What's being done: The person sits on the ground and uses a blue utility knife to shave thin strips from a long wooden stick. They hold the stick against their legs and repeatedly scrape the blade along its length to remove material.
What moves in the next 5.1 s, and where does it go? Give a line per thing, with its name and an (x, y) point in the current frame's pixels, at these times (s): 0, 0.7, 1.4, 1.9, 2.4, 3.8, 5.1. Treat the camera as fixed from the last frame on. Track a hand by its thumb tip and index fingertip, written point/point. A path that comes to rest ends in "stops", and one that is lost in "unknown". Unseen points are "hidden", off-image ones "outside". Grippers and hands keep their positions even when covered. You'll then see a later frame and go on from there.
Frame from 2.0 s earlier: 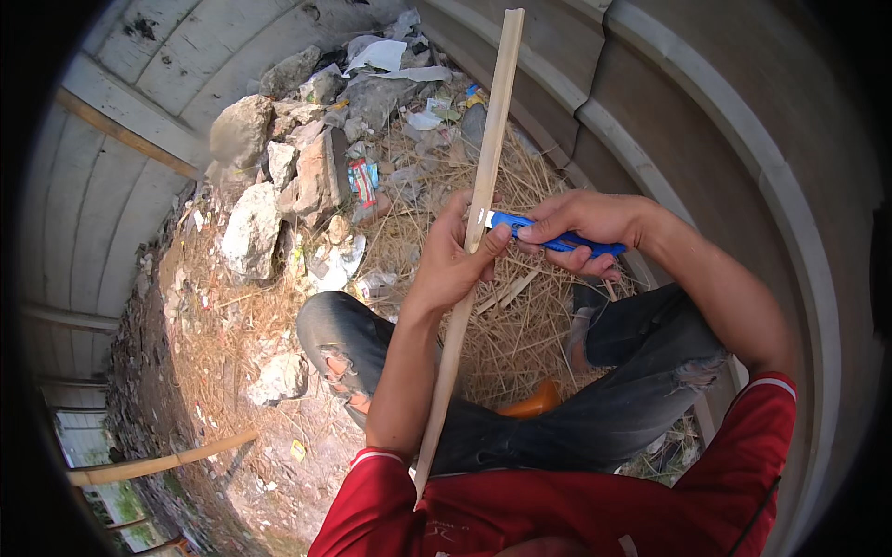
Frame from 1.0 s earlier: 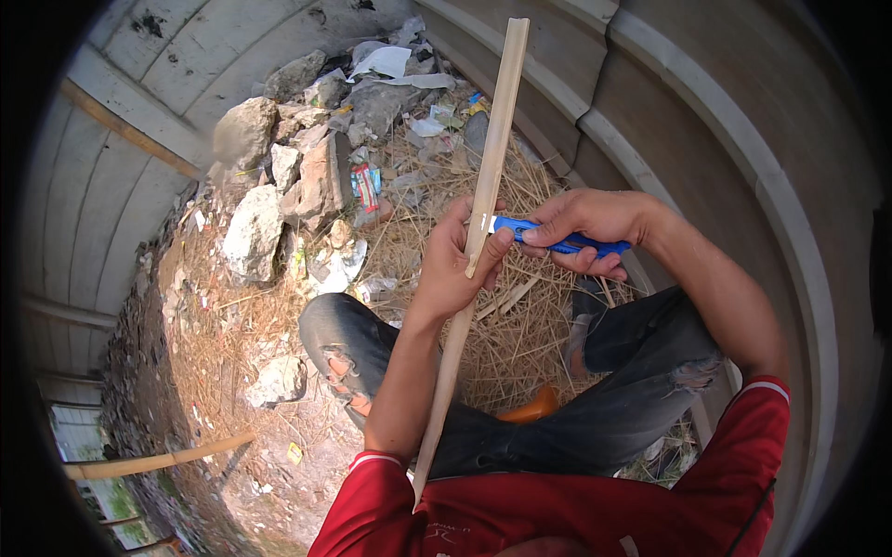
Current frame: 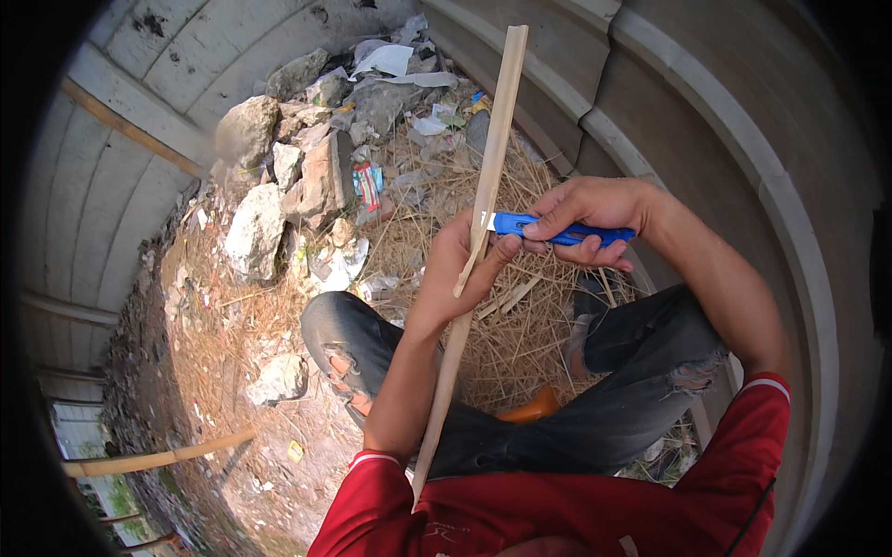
long wooden stick: (475, 258) (458, 252) (473, 259) (474, 258) (474, 253) (479, 250) (482, 258)
blue utility knife: (560, 231) (526, 245) (557, 248) (559, 250) (556, 227) (549, 278) (551, 264)
left hand: (523, 234)/(517, 228) (500, 226)/(492, 232) (515, 246)/(502, 245) (520, 251)/(503, 242) (511, 223)/(510, 220) (500, 245)/(498, 190) (518, 257)/(506, 198)
right hand: (530, 232)/(542, 252) (495, 228)/(501, 250) (529, 252)/(554, 266) (532, 256)/(554, 267) (525, 224)/(548, 242) (510, 263)/(549, 290) (517, 255)/(543, 277)

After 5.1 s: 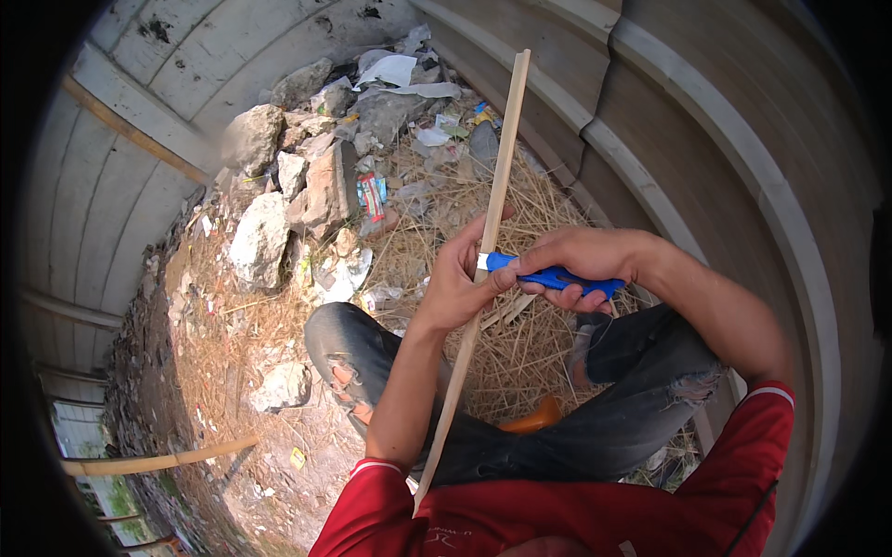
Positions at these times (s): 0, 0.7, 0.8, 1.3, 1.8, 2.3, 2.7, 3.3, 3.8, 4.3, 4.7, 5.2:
blue utility knife: (551, 277) (536, 262) (550, 260) (524, 249) (556, 257) (539, 279) (552, 275) (533, 266) (563, 172) (533, 204) (532, 194) (520, 230)
left hand: (518, 270)/(506, 211) (495, 245)/(498, 221) (515, 255)/(508, 224) (498, 236)/(503, 265) (511, 251)/(499, 212) (502, 259)/(497, 210) (513, 266)/(506, 215) (502, 249)/(507, 261) (459, 224)/(499, 252) (477, 229)/(502, 255) (487, 229)/(483, 205) (487, 225)/(488, 223)
right hand: (517, 268)/(543, 290) (501, 238)/(525, 276) (514, 240)/(545, 274) (500, 220)/(517, 262) (521, 239)/(554, 272) (506, 259)/(536, 293) (513, 256)/(545, 290) (511, 250)/(535, 284) (547, 156)/(548, 185) (512, 219)/(535, 229) (529, 203)/(548, 229) (521, 234)/(551, 260)

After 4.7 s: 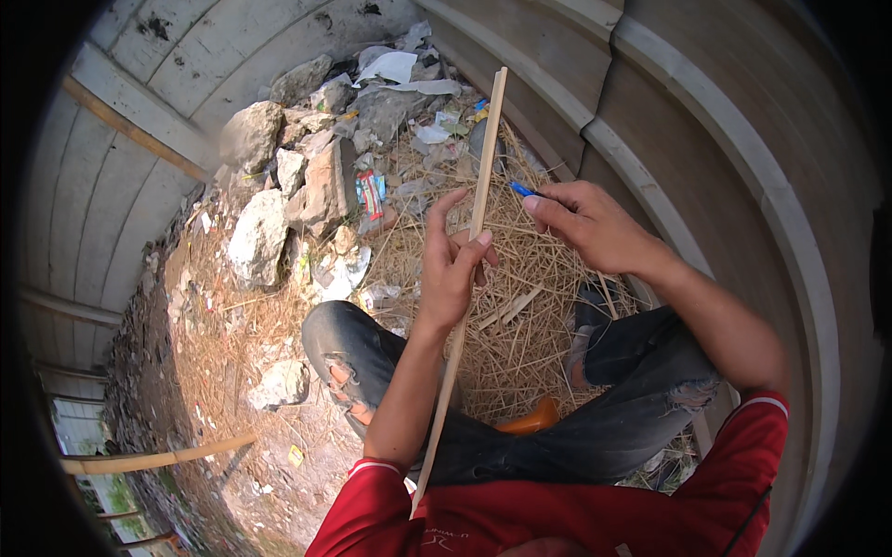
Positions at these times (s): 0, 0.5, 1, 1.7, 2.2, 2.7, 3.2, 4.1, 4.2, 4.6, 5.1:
long wooden stick: (468, 278) (473, 284) (478, 281) (447, 284) (432, 289) (449, 291) (442, 289) (441, 299) (450, 308) (458, 295) (457, 269)
blue utility knife: (530, 195) (517, 231) (502, 219) (734, 237) (628, 428) (608, 398) (625, 412) (637, 410) (622, 411) (689, 271) (490, 154)
left hand: (483, 230)/(479, 206) (484, 226)/(484, 224) (467, 215)/(472, 224) (432, 202)/(465, 200) (435, 229)/(453, 188) (457, 234)/(468, 193) (451, 242)/(455, 193) (442, 233)/(458, 195) (449, 240)/(472, 199) (457, 249)/(477, 198) (459, 213)/(463, 185)
right hand: (526, 204)/(546, 231) (517, 236)/(548, 262) (509, 222)/(532, 263) (729, 173)/(715, 191) (616, 431)/(622, 430) (601, 403)/(610, 403) (614, 404)/(614, 399) (625, 414)/(628, 403) (621, 420)/(627, 409) (660, 267)/(662, 254) (456, 187)/(477, 194)

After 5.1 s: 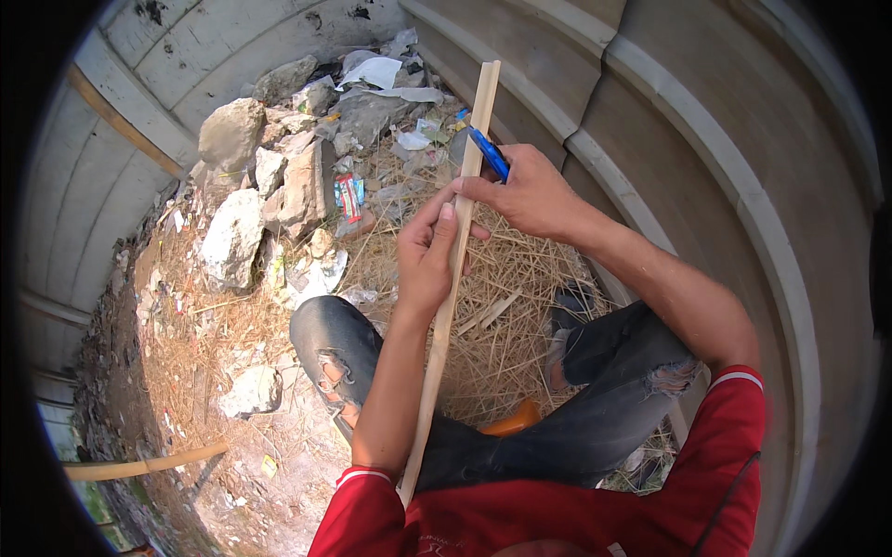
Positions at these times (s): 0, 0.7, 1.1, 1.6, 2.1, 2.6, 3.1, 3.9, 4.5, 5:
long wooden stick: (454, 265) (471, 249) (471, 252) (484, 248) (496, 236) (474, 232) (478, 244) (496, 241) (529, 267) (546, 270)
blue utility knife: (491, 155) (516, 152) (511, 176) (537, 154) (556, 119) (507, 202) (512, 204) (530, 246) (604, 122) (635, 108)
left hand: (460, 208)/(461, 184) (491, 240)/(486, 205) (493, 237)/(488, 205) (496, 236)/(504, 214) (511, 249)/(508, 220) (476, 221)/(486, 196) (499, 245)/(485, 197) (513, 259)/(493, 204) (542, 287)/(531, 229) (552, 306)/(547, 246)
right hand: (458, 184)/(474, 192) (488, 170)/(519, 185) (495, 195)/(508, 203) (500, 175)/(513, 190) (540, 121)/(545, 142) (507, 205)/(526, 205) (499, 211)/(538, 217) (519, 258)/(548, 259) (594, 116)/(610, 146) (627, 99)/(638, 134)

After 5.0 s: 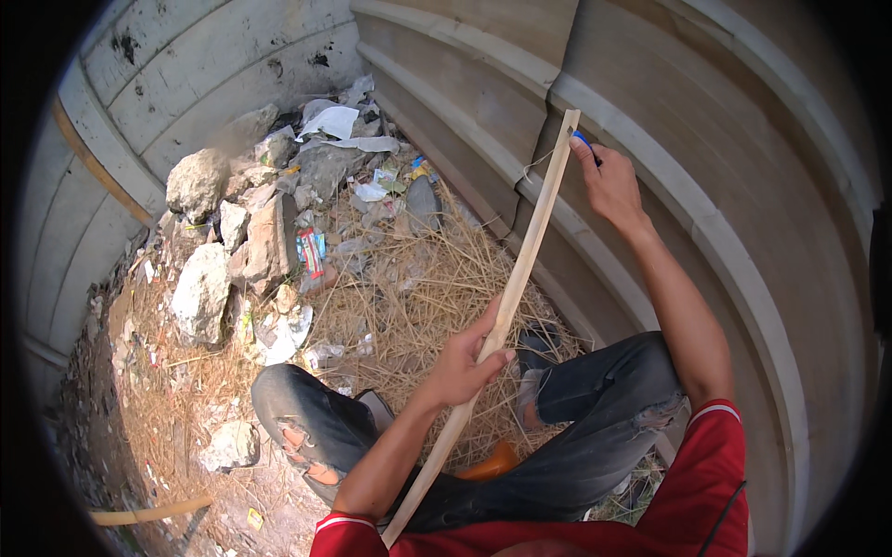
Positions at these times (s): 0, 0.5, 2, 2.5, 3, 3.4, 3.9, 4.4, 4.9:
long wooden stick: (502, 320) (483, 318) (460, 329) (478, 342) (445, 333) (444, 333) (446, 342) (446, 337) (437, 328)
blue utility knife: (584, 145) (549, 154) (538, 150) (557, 142) (529, 168) (555, 147) (525, 177) (521, 249) (495, 234)
left hand: (510, 356)/(502, 296) (498, 336)/(483, 270) (471, 328)/(464, 283) (486, 337)/(478, 289) (464, 320)/(447, 275) (460, 318)/(444, 274) (465, 328)/(449, 287) (463, 324)/(452, 280) (452, 319)/(459, 283)
right hand: (575, 136)/(590, 170) (548, 159)/(554, 194) (520, 157)/(538, 165) (543, 134)/(562, 160) (499, 177)/(525, 196) (529, 155)/(544, 170) (508, 178)/(539, 204) (505, 259)/(532, 267) (482, 253)/(510, 254)

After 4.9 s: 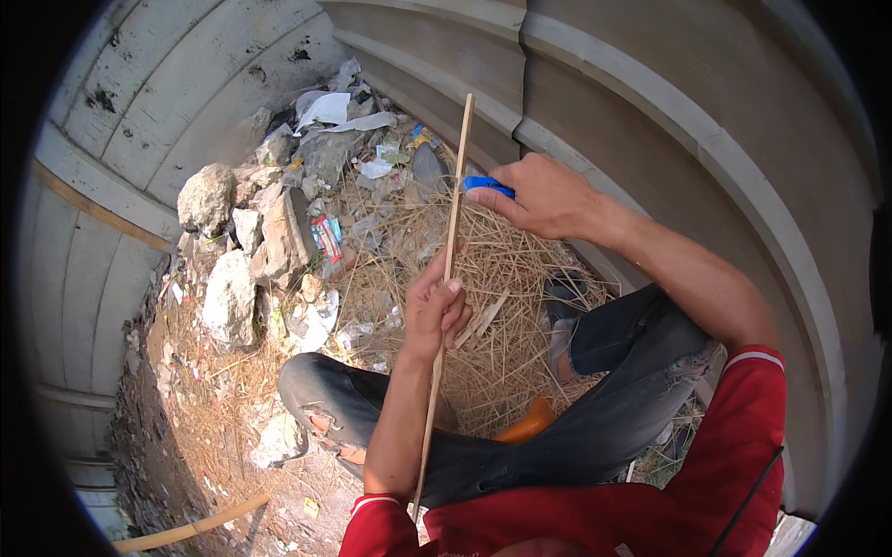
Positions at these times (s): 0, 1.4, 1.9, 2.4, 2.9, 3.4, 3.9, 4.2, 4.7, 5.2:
long wooden stick: (445, 292) hidden hidden hidden (212, 42) (317, 323) (396, 354) (395, 347) (387, 256) (545, 151)
blue utility knife: (488, 187) (490, 480) (530, 386) (558, 379) (589, 366) (494, 392) (417, 319) (415, 317) (394, 242) (545, 288)
right hand: (474, 208)/(510, 205) (480, 497)/(486, 487) (523, 396)/(526, 395) (559, 384)/(549, 388) (585, 370)/(575, 387) (482, 395)/(490, 409) (388, 298)/(380, 318) (385, 314)/(400, 336) (367, 265)/(392, 253) (511, 301)/(524, 279)

